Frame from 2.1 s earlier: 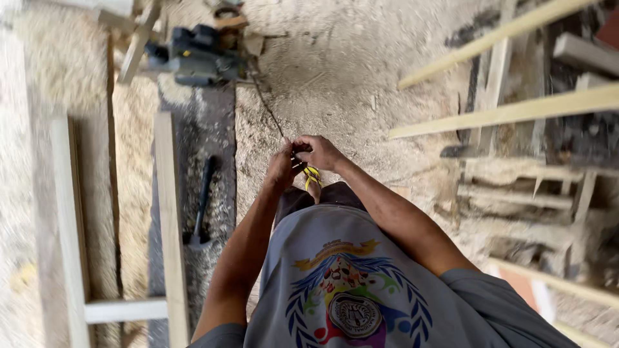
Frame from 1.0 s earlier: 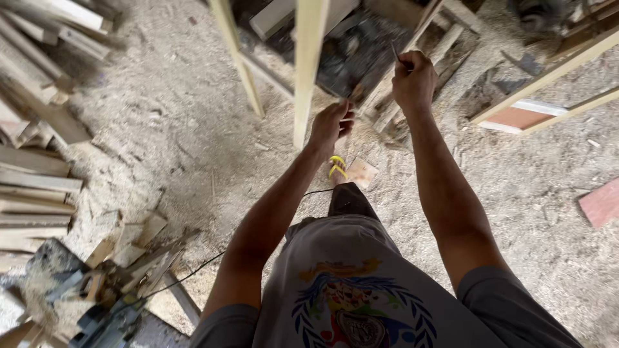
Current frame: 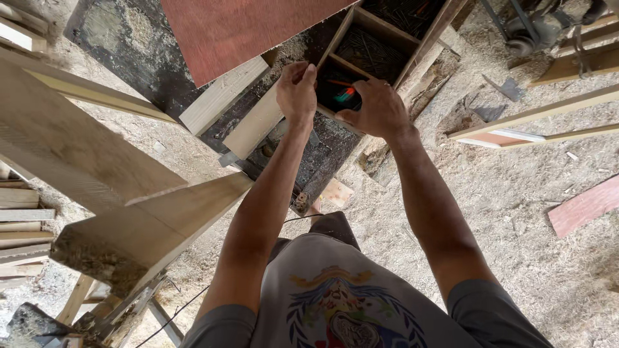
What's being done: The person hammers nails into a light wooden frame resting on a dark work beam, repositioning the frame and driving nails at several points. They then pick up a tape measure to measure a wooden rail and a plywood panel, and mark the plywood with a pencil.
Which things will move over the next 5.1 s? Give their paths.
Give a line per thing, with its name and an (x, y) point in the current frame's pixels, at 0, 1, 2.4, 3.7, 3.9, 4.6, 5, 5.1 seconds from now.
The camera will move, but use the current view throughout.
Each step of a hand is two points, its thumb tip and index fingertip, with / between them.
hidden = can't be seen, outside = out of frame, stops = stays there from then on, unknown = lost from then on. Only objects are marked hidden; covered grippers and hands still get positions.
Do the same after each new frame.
tape measure with black, orange and teal case: (346, 95) (238, 248) outside outside outside outside outside outside
left hand: (310, 67)/(307, 64) (244, 221)/(251, 214) outside outside stops
right hand: (341, 112)/(358, 86) (242, 244)/(237, 223) outside outside outside outside outside outside

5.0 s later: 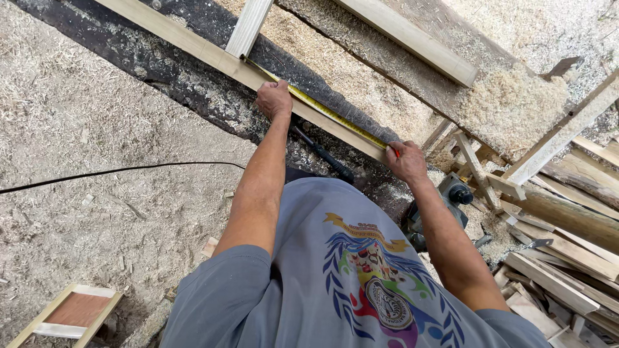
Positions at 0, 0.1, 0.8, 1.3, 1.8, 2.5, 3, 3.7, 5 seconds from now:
tape measure with black, orange and teal case: (397, 152) (397, 152) (411, 158) (425, 169) (419, 165) (418, 164) (417, 165) (333, 269) outside
left hand: (281, 77)/(281, 85) (281, 77)/(281, 85) (281, 79)/(278, 84) (282, 81)/(281, 86) (280, 78)/(278, 86) (282, 77)/(279, 85) (277, 79)/(275, 85) (369, 258)/(364, 259) outside
right hand: (383, 144)/(387, 138) (384, 144)/(387, 139) (401, 153)/(403, 149) (414, 161)/(418, 162) (402, 157)/(423, 166) (397, 158)/(421, 166) (398, 159)/(421, 167) (334, 259)/(339, 255) outside

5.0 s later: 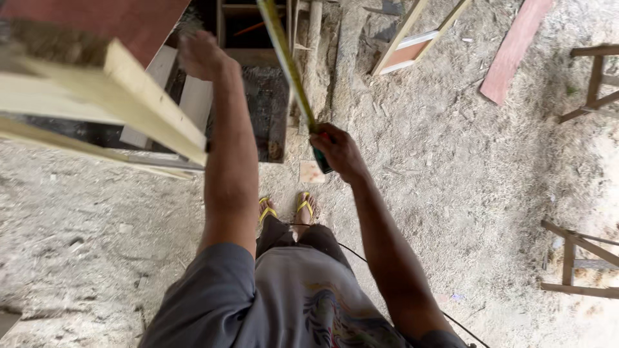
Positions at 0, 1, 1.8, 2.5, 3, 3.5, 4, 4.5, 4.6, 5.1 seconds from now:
tape measure with black, orange and teal case: (323, 153) (343, 131) (364, 255) outside outside outside outside outside outside outside
large reddish plywood panel: (121, 21) outside (305, 146) outside outside outside outside outside outside outside
left hand: (185, 28)/(198, 29) outside/(256, 16) (302, 223)/(300, 215) outside outside outside outside outside outside outside
right hand: (314, 139)/(312, 136) (342, 115)/(333, 111) (354, 257)/(346, 259) outside outside outside outside outside outside outside

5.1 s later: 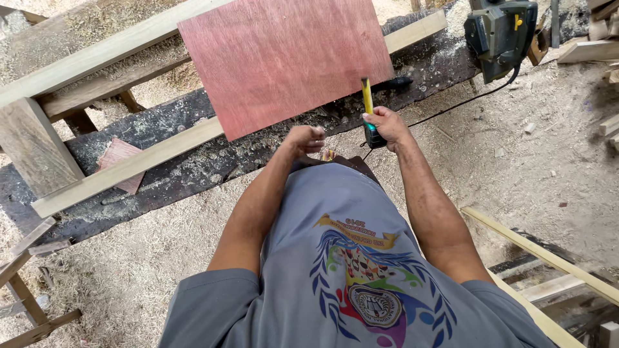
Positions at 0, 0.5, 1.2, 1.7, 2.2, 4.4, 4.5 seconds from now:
tape measure with black, orange and teal case: (373, 131) (309, 128) (287, 157) (319, 128) (290, 112) (486, 343) (485, 342)
large reddish plywood panel: (287, 58) (287, 58) (287, 58) (285, 46) (369, 50) stops
left hand: (324, 120)/(327, 123) (313, 103)/(321, 110) (288, 132)/(291, 142) (310, 101)/(316, 111) (289, 85)/(290, 97) outside outside/(489, 347)
right hand: (358, 109)/(360, 112) (307, 105)/(301, 111) (326, 54)/(327, 58) (375, 67)/(369, 56) (355, 129)/(355, 130) outside outside

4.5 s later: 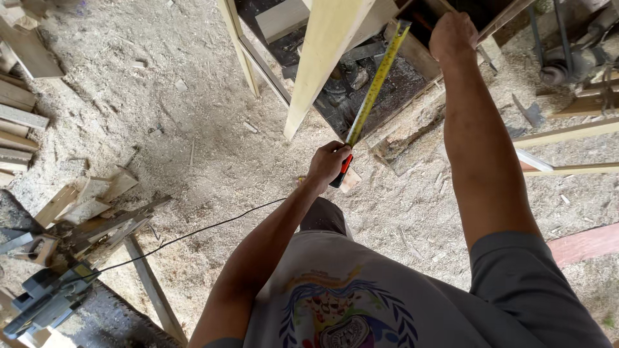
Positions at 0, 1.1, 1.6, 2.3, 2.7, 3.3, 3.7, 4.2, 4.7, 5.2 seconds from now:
tape measure with black, orange and teal case: (341, 169) (351, 169) (266, 228) outside outside outside outside outside outside outside
orange pencil: hidden hidden (259, 167) outside outside outside outside outside outside outside
left hand: (348, 146)/(351, 152) (359, 148)/(361, 150) (259, 211)/(263, 209) outside outside outside outside outside outside outside
right hand: (438, 30)/(448, 27) (437, 42)/(436, 35) (256, 184)/(255, 179) outside outside outside outside outside outside outside

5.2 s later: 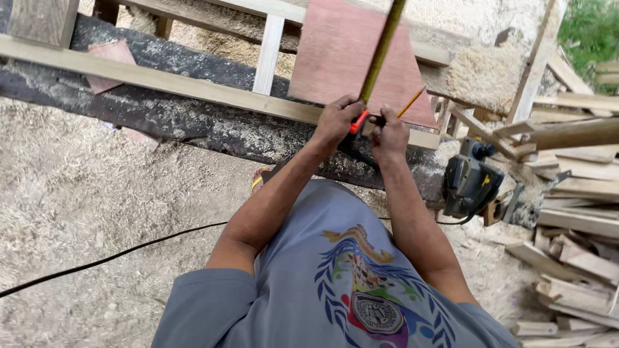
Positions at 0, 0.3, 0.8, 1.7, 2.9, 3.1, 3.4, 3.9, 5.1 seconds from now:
tape measure with black, orange and teal case: (355, 128) (323, 149) (320, 134) (326, 129) (297, 114) (308, 136) (311, 154) (316, 152) (304, 150)
large reddish plywood panel: (358, 58) (367, 72) (360, 59) (379, 58) (366, 95) (357, 96) (350, 99) (349, 84) (352, 98)
orange pencil: (410, 103) (407, 124) (363, 128) (394, 118) (369, 149) (341, 143) (404, 152) (374, 155) (382, 141)
left hand: (362, 102)/(366, 109) (333, 129)/(333, 135) (324, 108)/(326, 112) (327, 107)/(330, 109) (304, 91)/(305, 97) (319, 116)/(318, 122) (323, 143)/(317, 145) (324, 146)/(321, 145) (315, 147)/(302, 143)
right hand: (387, 102)/(381, 111) (387, 118)/(383, 126) (350, 125)/(343, 143) (369, 110)/(375, 115) (352, 143)/(349, 150) (335, 141)/(332, 152) (395, 143)/(405, 157) (363, 148)/(356, 157) (359, 131)/(360, 135)

